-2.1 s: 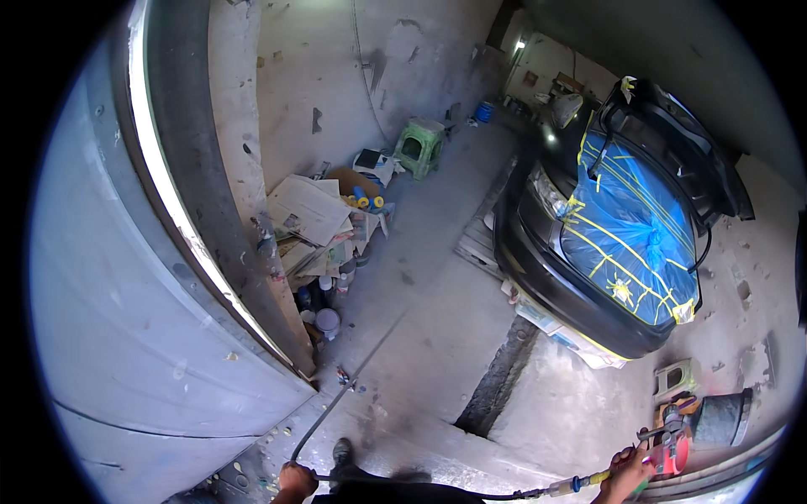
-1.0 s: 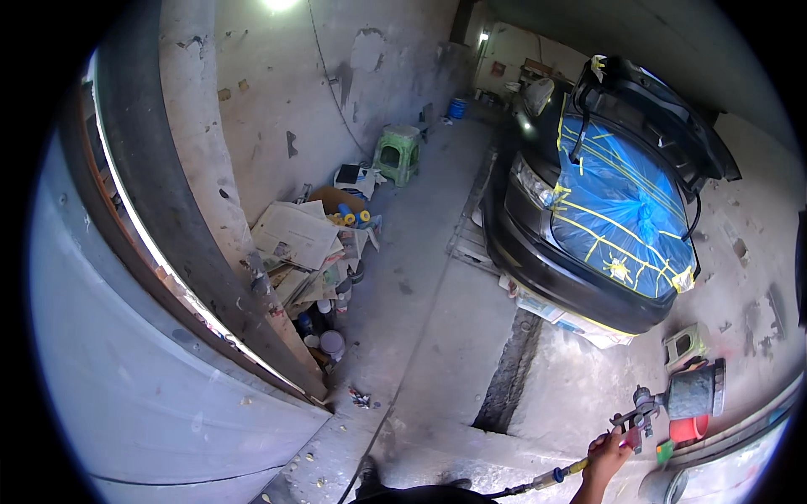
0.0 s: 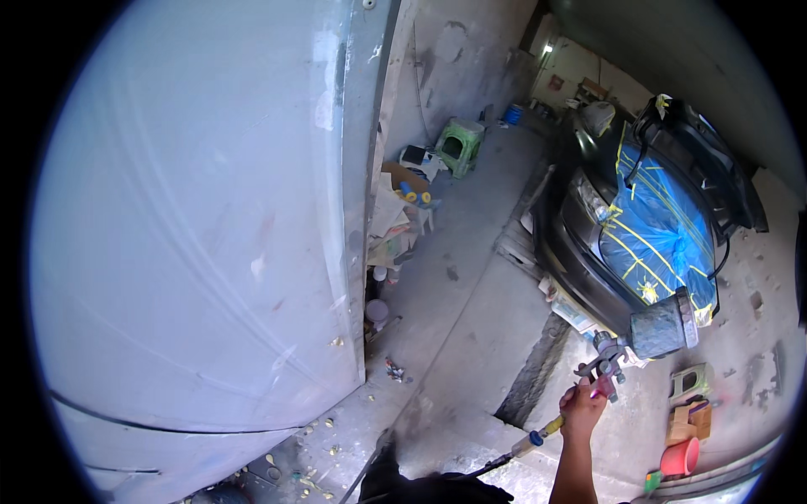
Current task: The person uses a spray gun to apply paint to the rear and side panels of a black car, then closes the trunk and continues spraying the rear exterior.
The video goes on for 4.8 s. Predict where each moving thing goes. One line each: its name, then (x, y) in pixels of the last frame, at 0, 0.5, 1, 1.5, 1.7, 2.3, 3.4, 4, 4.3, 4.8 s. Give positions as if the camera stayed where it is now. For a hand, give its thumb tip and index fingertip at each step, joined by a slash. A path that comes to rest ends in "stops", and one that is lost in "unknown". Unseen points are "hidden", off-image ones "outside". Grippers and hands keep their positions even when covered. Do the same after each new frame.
paint spray gun with cup: (624, 344) (565, 435) outside hidden hidden hidden hidden hidden hidden hidden
gray air hose: (359, 479) outside outside outside hidden hidden hidden hidden hidden outside
right hand: (585, 377)/(583, 370) (538, 437)/(531, 443) outside unknown

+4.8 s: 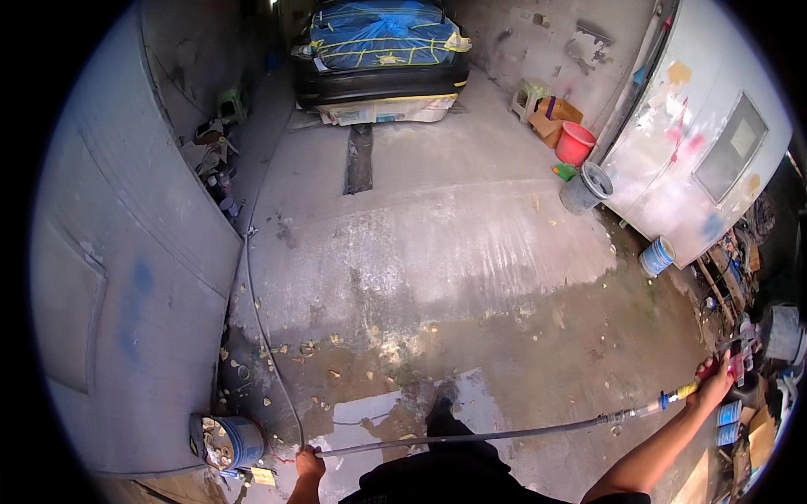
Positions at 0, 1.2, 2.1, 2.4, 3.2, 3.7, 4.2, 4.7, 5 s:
paint spray gun with cup: (757, 340) (508, 75) (458, 61) (439, 71) (447, 94) (448, 106) (461, 106) (380, 114) (387, 104)
gray air hose: (353, 450) (347, 192) (368, 154) (371, 141) (392, 139) (393, 138) (397, 144) (379, 140) (380, 141)
left hand: (318, 449)/(316, 454) (320, 205)/(318, 212) (349, 156)/(345, 161) (354, 137)/(350, 141) (380, 121)/(378, 126) (388, 121)/(386, 126) (391, 125)/(386, 129) (380, 128)/(378, 131) (382, 129)/(380, 134)
right hand: (729, 350)/(722, 350) (496, 88)/(495, 93) (451, 67)/(452, 70) (432, 75)/(431, 76) (439, 96)/(440, 96) (440, 109)/(441, 107) (453, 107)/(454, 110) (388, 119)/(389, 114) (390, 104)/(390, 102)

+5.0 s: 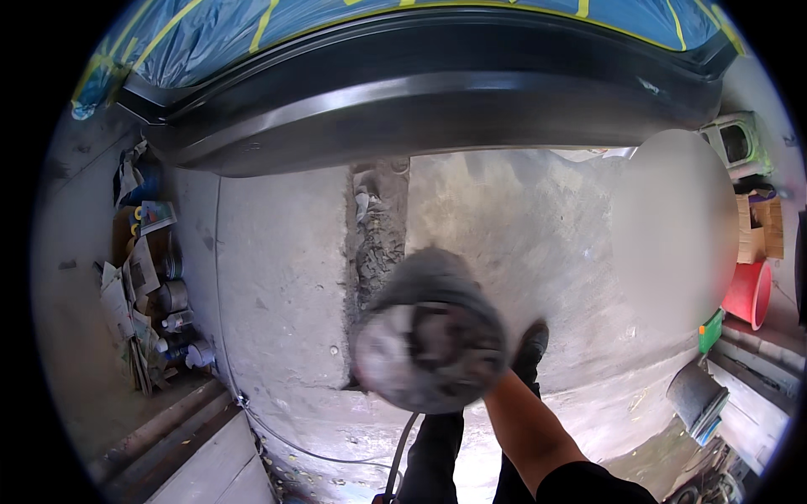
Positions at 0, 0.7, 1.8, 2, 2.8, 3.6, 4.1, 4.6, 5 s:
paint spray gun with cup: (429, 325) (430, 356) (768, 246) (775, 224) hidden hidden (775, 146) hidden (766, 187)
gray air hose: (401, 444) (381, 465) (455, 421) (460, 421) (473, 408) (428, 374) (444, 363) (555, 349) (525, 394)
left hand: (395, 502)/(392, 498) outside outside outside (423, 479)/(416, 480) (359, 429)/(353, 433) (372, 428)/(364, 429) (498, 437)/(479, 431) (481, 458)/(462, 457)
right hand: (445, 307)/(447, 286) (423, 334)/(425, 330) (745, 277)/(738, 281) (758, 261)/(751, 270) unknown

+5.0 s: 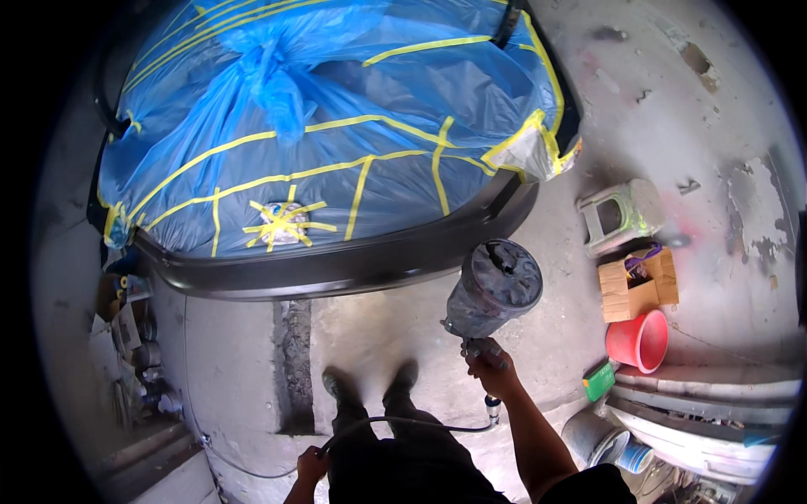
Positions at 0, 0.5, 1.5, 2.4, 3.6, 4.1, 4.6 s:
paint spray gun with cup: (477, 315) (427, 269) (354, 299) (269, 319) (229, 320) (228, 283) (410, 352)
gray air hose: (353, 425) (341, 436) (288, 429) (297, 447) (281, 439) (276, 434) (274, 425)
left hand: (328, 454)/(320, 453) (329, 466)/(323, 466) (286, 469)/(288, 471) (295, 486)/(297, 488) (285, 485)/(288, 487) (280, 482)/(283, 484) (272, 465)/(273, 466)
right hand: (471, 354)/(474, 341) (422, 319)/(430, 312) (340, 342)/(347, 349) (270, 363)/(279, 367) (228, 356)/(234, 357) (227, 327)/(238, 332) (379, 390)/(383, 388)

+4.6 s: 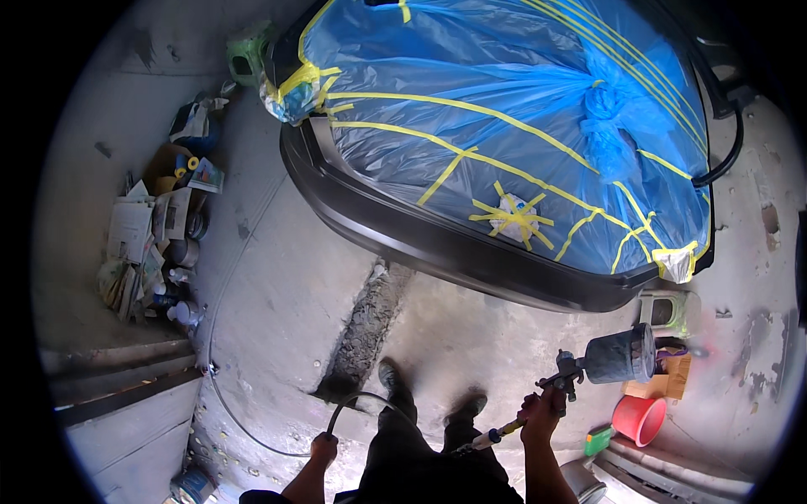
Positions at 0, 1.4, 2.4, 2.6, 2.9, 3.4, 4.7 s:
paint spray gun with cup: (585, 364) (655, 385) (662, 348) (674, 347) (642, 355) (629, 364) (597, 357)
gray air hose: (353, 396) (505, 375) (528, 407) (524, 410) (493, 424) (502, 427) (482, 422)
left hand: (336, 439)/(333, 439) (455, 419)/(454, 420) (514, 461)/(508, 464) (517, 471)/(513, 473) (488, 485)/(485, 487) (500, 484)/(497, 486) (485, 477)/(480, 479)
right hand: (545, 390)/(542, 388) (636, 406)/(642, 394) (653, 366)/(649, 368) (662, 359)/(657, 359) (634, 373)/(636, 366) (615, 372)/(616, 370) (590, 367)/(587, 365)

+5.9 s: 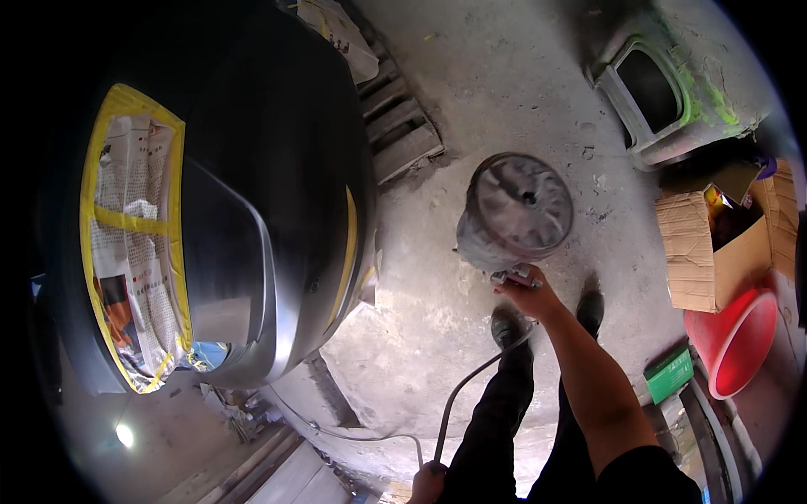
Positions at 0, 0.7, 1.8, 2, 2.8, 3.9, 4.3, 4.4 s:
paint spray gun with cup: (504, 239) (487, 129) (431, 30) (433, 73) (441, 50) (420, 15) (404, 1) (419, 22)
gray air hose: (453, 397) (543, 348) (484, 236) (495, 260) (510, 266) (511, 258) stops
left hand: (444, 471)/(446, 470) (557, 425)/(556, 423) (466, 280)/(468, 275) (465, 303)/(464, 300) (486, 308)/(482, 306) (487, 303)/(483, 299) (492, 301)/(488, 298) (494, 298)/(491, 295)
right hand: (495, 282)/(493, 275) (503, 157)/(498, 152) (445, 58)/(452, 65) (458, 94)/(462, 98) (461, 74)/(469, 78) (444, 41)/(453, 46) (426, 23)/(434, 26) (446, 43)/(448, 45)

